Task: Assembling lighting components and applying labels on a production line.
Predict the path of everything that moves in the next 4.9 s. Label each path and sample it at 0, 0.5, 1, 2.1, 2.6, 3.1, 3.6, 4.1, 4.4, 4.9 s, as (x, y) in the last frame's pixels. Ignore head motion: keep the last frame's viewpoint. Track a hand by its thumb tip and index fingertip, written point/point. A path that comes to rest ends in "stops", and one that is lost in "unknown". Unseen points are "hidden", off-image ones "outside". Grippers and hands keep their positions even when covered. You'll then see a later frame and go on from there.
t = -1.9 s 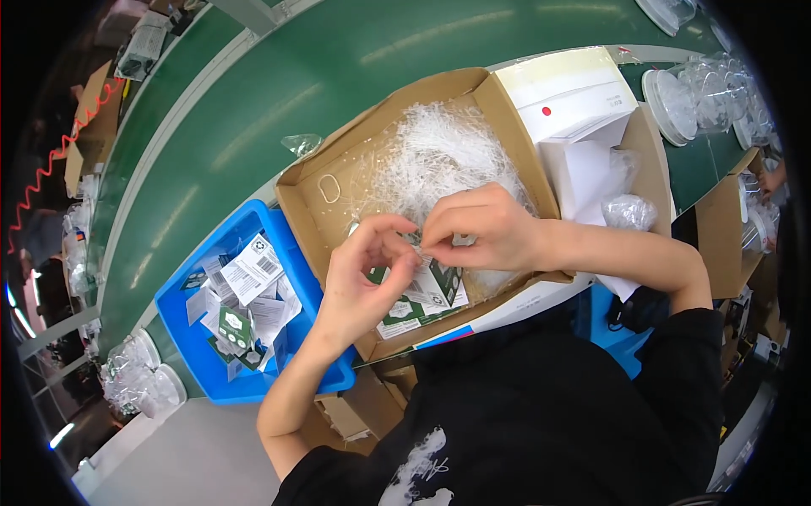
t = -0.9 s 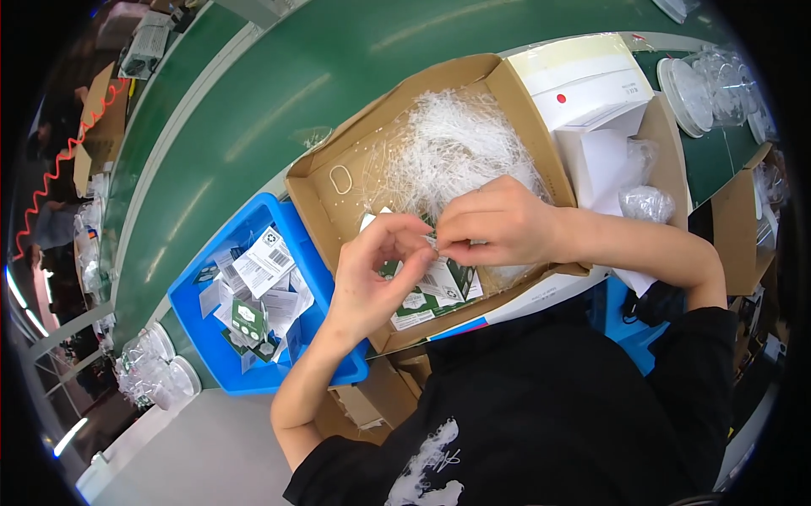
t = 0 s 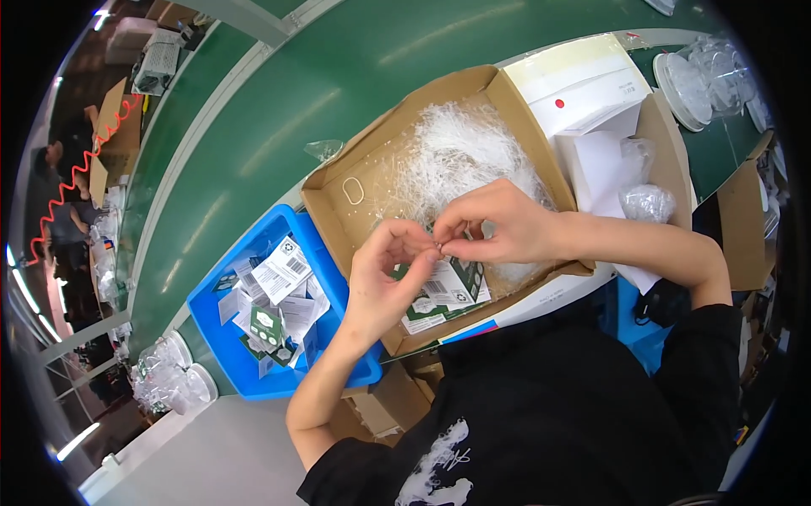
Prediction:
green and white hang tag with string: (455, 278) (458, 286) (458, 287) (291, 281) (261, 275) stops
green and white hang tag: hidden hidden hidden (431, 267) (441, 280) (409, 248) stops
left hand: (434, 255)/(424, 236) (440, 259)/(418, 262) (440, 260)/(408, 263) (243, 265)/(250, 254) (424, 269)/(422, 245) (412, 253)/(412, 232) (396, 252)/(395, 202) (400, 242)/(397, 228) (403, 248)/(402, 234) (408, 248)/(409, 234)
right hand: (452, 250)/(443, 238) (461, 260)/(455, 255) (464, 262)/(459, 257) (465, 271)/(451, 261) (469, 269)/(446, 260) (459, 221)/(452, 214) (464, 250)/(434, 244) (473, 169)/(456, 151) (471, 162)/(463, 155) (456, 167)/(456, 163)

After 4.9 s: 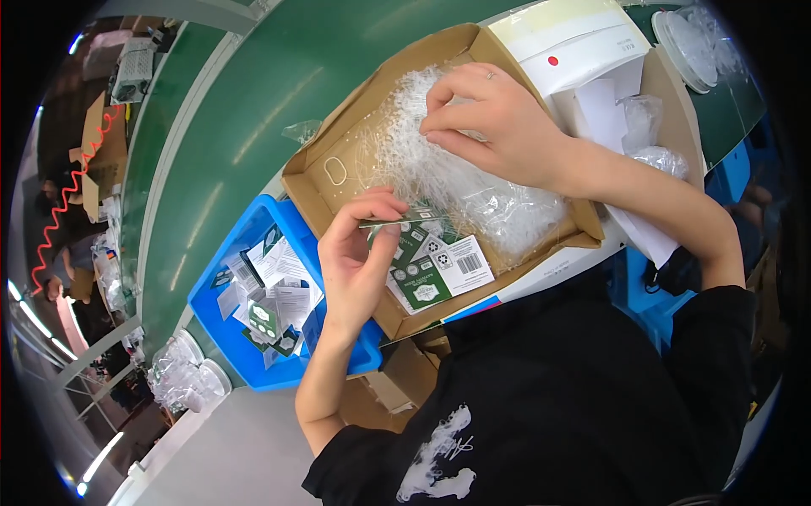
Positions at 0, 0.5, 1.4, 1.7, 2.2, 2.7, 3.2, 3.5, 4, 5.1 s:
green and white hang tag: (397, 223) (421, 235) (427, 237) (428, 234) (430, 237) (430, 239) (429, 242) (427, 245) (427, 248) (452, 242)
thin white tag string: (422, 134) (426, 177) (429, 200) (428, 212) (435, 223) (450, 215) (449, 214) (449, 212) (435, 216) (424, 226)
left hand: (397, 227)/(396, 213) (421, 233)/(416, 214) (422, 231)/(424, 217) (420, 233)/(421, 220) (428, 239)/(428, 225) (426, 240)/(425, 225) stops
right hand: (442, 135)/(442, 131) (436, 167)/(427, 173) (434, 183)/(431, 195) (434, 192)/(431, 204) (438, 216)/(434, 220) (440, 226)/(439, 225) (441, 225)/(440, 224) (440, 228)/(441, 225) (438, 220)/(434, 220) (441, 229)/(427, 228)

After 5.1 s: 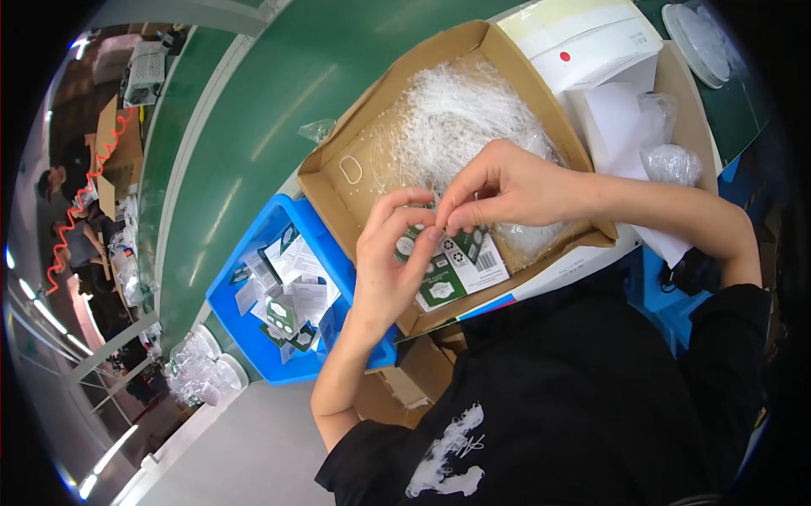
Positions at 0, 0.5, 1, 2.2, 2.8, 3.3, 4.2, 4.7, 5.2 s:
green and white hang tag: (466, 240) (445, 242) (453, 254) (456, 262) (459, 244) (456, 247) (452, 262) (457, 253) (459, 260)
thin white tag string: (438, 224) (426, 207) (430, 232) (438, 230) (441, 224) (442, 230) (440, 240) (447, 232) (447, 240)
left hand: (438, 233)/(436, 226) (417, 242)/(412, 239) (409, 243)/(406, 240) (424, 233)/(421, 220) (430, 235)/(425, 217) (435, 234)/(417, 206) (438, 243)/(424, 208) (448, 241)/(434, 205) (448, 243)/(435, 213)
right hand: (456, 227)/(442, 226) (445, 192)/(433, 202) (454, 226)/(442, 228) (453, 222)/(442, 227) (453, 223)/(443, 221) (456, 230)/(447, 228) (455, 245)/(449, 241) (462, 236)/(456, 230) (465, 244)/(454, 239)

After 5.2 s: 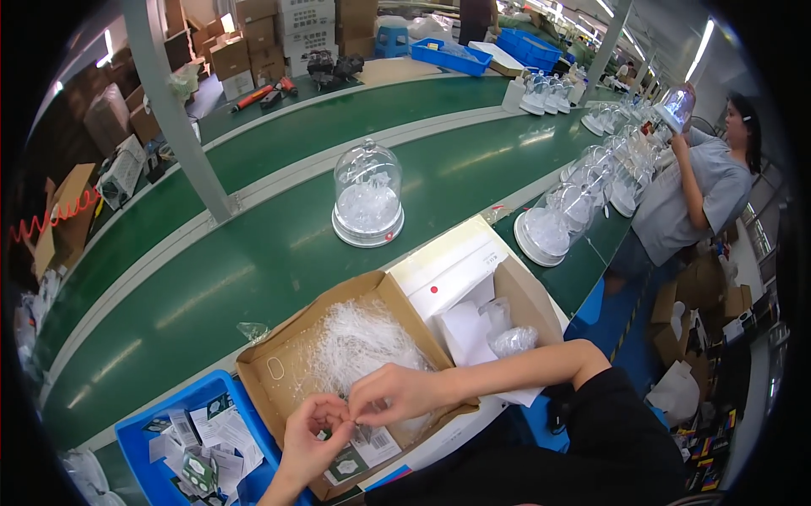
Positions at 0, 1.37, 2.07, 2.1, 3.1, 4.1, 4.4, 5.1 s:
green and white hang tag: (362, 435) (414, 373) (407, 323) (406, 319) (313, 195) hidden hidden hidden
thin white tag string: (352, 421) (401, 356) (367, 295) (367, 289) (314, 161) (296, 169) hidden hidden
left hand: (353, 424)/(342, 403) (388, 429)/(375, 387) (403, 342)/(390, 311) (401, 336)/(389, 305) (295, 199)/(304, 174) (289, 178)/(290, 163) (294, 174)/(301, 172) (283, 185)/(280, 179)
right hand: (366, 422)/(358, 419) (405, 351)/(393, 350) (379, 271)/(367, 275) (379, 267)/(367, 271) (325, 159)/(330, 162) (304, 174)/(315, 170) (303, 175)/(314, 171) (291, 182)/(292, 176)

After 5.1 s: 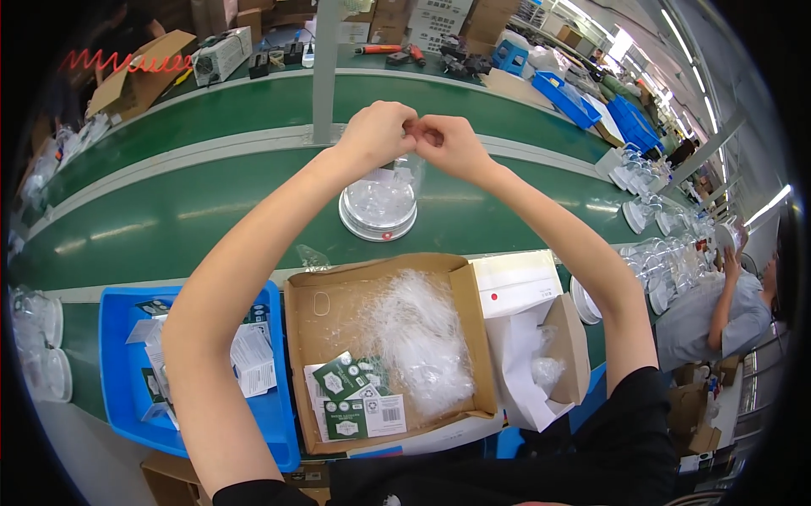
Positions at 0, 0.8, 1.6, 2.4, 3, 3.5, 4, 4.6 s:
green and white hang tag: hidden (352, 176) hidden (270, 65) stops
clear dome lamp with white base: (380, 194) (361, 191) (272, 66) (350, 57) stops
left hand: (408, 140)/(406, 134) (379, 143)/(375, 135) (240, 53)/(236, 49) (301, 111)/(305, 81) (590, 387)/(691, 196) unknown
right hand: (415, 142)/(416, 137) (403, 155)/(405, 149) (498, 304)/(498, 295) (520, 313)/(518, 307) (614, 434)/(634, 350) (623, 451)/(662, 385) (688, 412)/(723, 341) (734, 402)/(767, 314)

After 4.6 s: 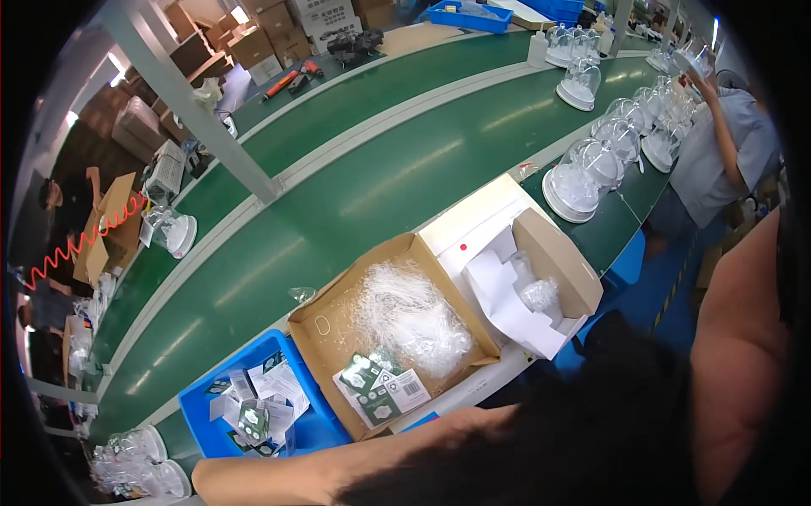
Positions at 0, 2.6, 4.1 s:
left hand: (573, 418)/(600, 390) outside/(552, 496) unknown
right hand: (747, 299)/(749, 150) (711, 291)/(707, 149) (586, 414)/(579, 360)

